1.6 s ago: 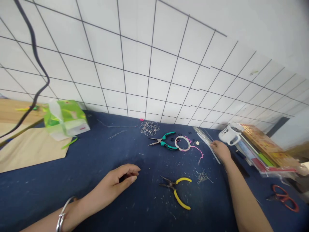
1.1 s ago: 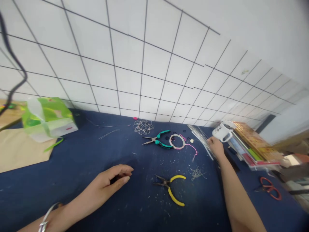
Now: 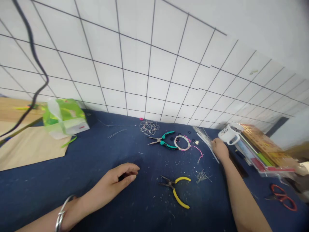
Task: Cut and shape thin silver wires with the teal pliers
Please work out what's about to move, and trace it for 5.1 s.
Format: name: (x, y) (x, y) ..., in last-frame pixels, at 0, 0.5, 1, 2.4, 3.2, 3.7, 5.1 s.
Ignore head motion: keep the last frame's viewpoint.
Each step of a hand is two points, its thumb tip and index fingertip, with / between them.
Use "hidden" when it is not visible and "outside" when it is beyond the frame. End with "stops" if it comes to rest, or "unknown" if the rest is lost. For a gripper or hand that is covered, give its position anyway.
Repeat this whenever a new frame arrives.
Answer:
thin silver wire: hidden hidden (208, 136) (101, 198) (153, 197) (154, 194) (157, 197)
left hand: (135, 176)/(140, 170) (134, 177)/(139, 170) (133, 175)/(139, 169) (99, 207)/(104, 210) (103, 221)/(115, 212) (98, 217)/(113, 195) outside/(122, 211)
right hand: (213, 142)/(213, 144) (228, 128)/(225, 127) (227, 126)/(223, 123) (95, 207)/(90, 206) (145, 199)/(144, 195) (154, 190)/(155, 186) (134, 213)/(135, 208)

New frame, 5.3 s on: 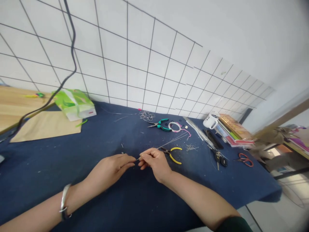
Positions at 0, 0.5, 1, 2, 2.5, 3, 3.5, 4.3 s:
thin silver wire: (161, 148) (150, 149) (150, 143) (140, 140) (133, 142) (132, 138) (92, 115) (82, 116)
thin silver wire: hidden hidden hidden (198, 134) (146, 141) hidden hidden hidden
left hand: (133, 165)/(137, 162) (128, 155)/(131, 154) (127, 153)/(131, 151) (123, 151)/(125, 148) (121, 149)/(126, 150) (118, 148)/(124, 151) (84, 125)/(91, 126) (69, 127)/(76, 129)
right hand: (143, 155)/(141, 156) (156, 145)/(153, 146) (169, 137)/(166, 138) (201, 139)/(200, 139) (148, 137)/(147, 136) (144, 130)/(144, 126) (93, 152)/(93, 150) (76, 158)/(74, 162)

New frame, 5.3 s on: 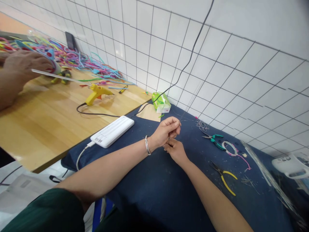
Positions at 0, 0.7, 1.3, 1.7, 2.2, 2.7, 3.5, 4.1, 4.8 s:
thin silver wire: (183, 117) (186, 118) (184, 117) (184, 118) (192, 125) (192, 125) (180, 118) (180, 118) (192, 124)
left hand: (179, 123)/(179, 126) (181, 125)/(182, 128) (179, 123)/(180, 126) (179, 124)/(181, 128) (182, 133)/(185, 134) (183, 136)/(184, 135) (181, 129)/(181, 130) (180, 128)/(179, 129) (181, 133)/(182, 134)
right hand: (165, 144)/(165, 149) (165, 144)/(166, 148) (167, 143)/(166, 143) (167, 143)/(166, 146) (175, 141)/(174, 142) (177, 140)/(176, 142) (175, 141)/(174, 144) (173, 143)/(172, 143) (182, 138)/(180, 136)

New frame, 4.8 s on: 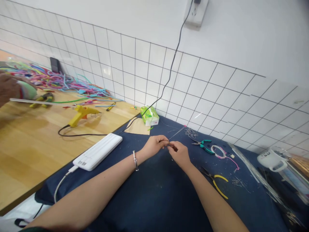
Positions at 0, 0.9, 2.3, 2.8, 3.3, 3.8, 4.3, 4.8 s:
teal-handled pliers: (202, 145) (202, 145) (186, 187) (188, 180) (190, 173) (182, 163) (184, 162) (186, 163)
thin silver wire: (177, 133) (185, 143) (177, 134) (177, 131) (177, 132) (170, 126) (177, 133) (179, 134)
left hand: (167, 143)/(168, 144) (170, 149)/(170, 153) (171, 141)/(171, 144) (170, 139)/(170, 143) (170, 139)/(171, 142) (165, 134)/(167, 137) (171, 140)/(172, 144) (172, 142)/(172, 146)
right hand: (170, 148)/(168, 146) (178, 146)/(175, 147) (187, 184)/(181, 188) unknown

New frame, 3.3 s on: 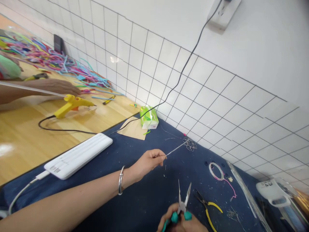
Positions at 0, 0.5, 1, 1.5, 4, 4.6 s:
teal-handled pliers: (181, 209) (175, 186) (177, 190) (178, 191) (160, 152) (179, 172)
thin silver wire: (175, 150) (168, 140) (175, 150) (177, 152) (175, 142) (173, 151)
left hand: (166, 157)/(166, 159) (160, 149)/(162, 152) (166, 159)/(166, 163) (167, 161)/(167, 164) (160, 155)/(159, 159) (165, 159)/(165, 162)
right hand: (180, 222)/(167, 218) (166, 199)/(170, 180) (175, 211)/(170, 188) (176, 203)/(172, 191) (156, 172)/(152, 154) (174, 179)/(179, 166)

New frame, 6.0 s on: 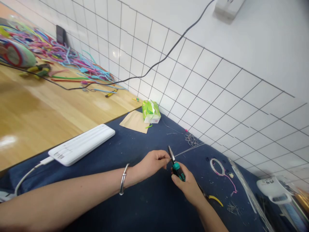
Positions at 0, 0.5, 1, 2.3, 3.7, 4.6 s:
teal-handled pliers: (176, 166) (175, 166) (175, 167) (176, 169) (173, 170) (169, 179)
thin silver wire: (186, 151) (183, 151) (185, 152) (191, 154) (175, 154) (175, 154)
left hand: (169, 160)/(170, 165) (169, 162)/(169, 165) (169, 162)/(170, 165) (171, 164)/(169, 170) (164, 143)/(165, 144) (165, 146)/(164, 148)
right hand: (174, 175)/(173, 164) (173, 176)/(172, 169) (172, 176)/(173, 170) (175, 177)/(176, 174) (171, 183)/(171, 180) (166, 195)/(165, 190)

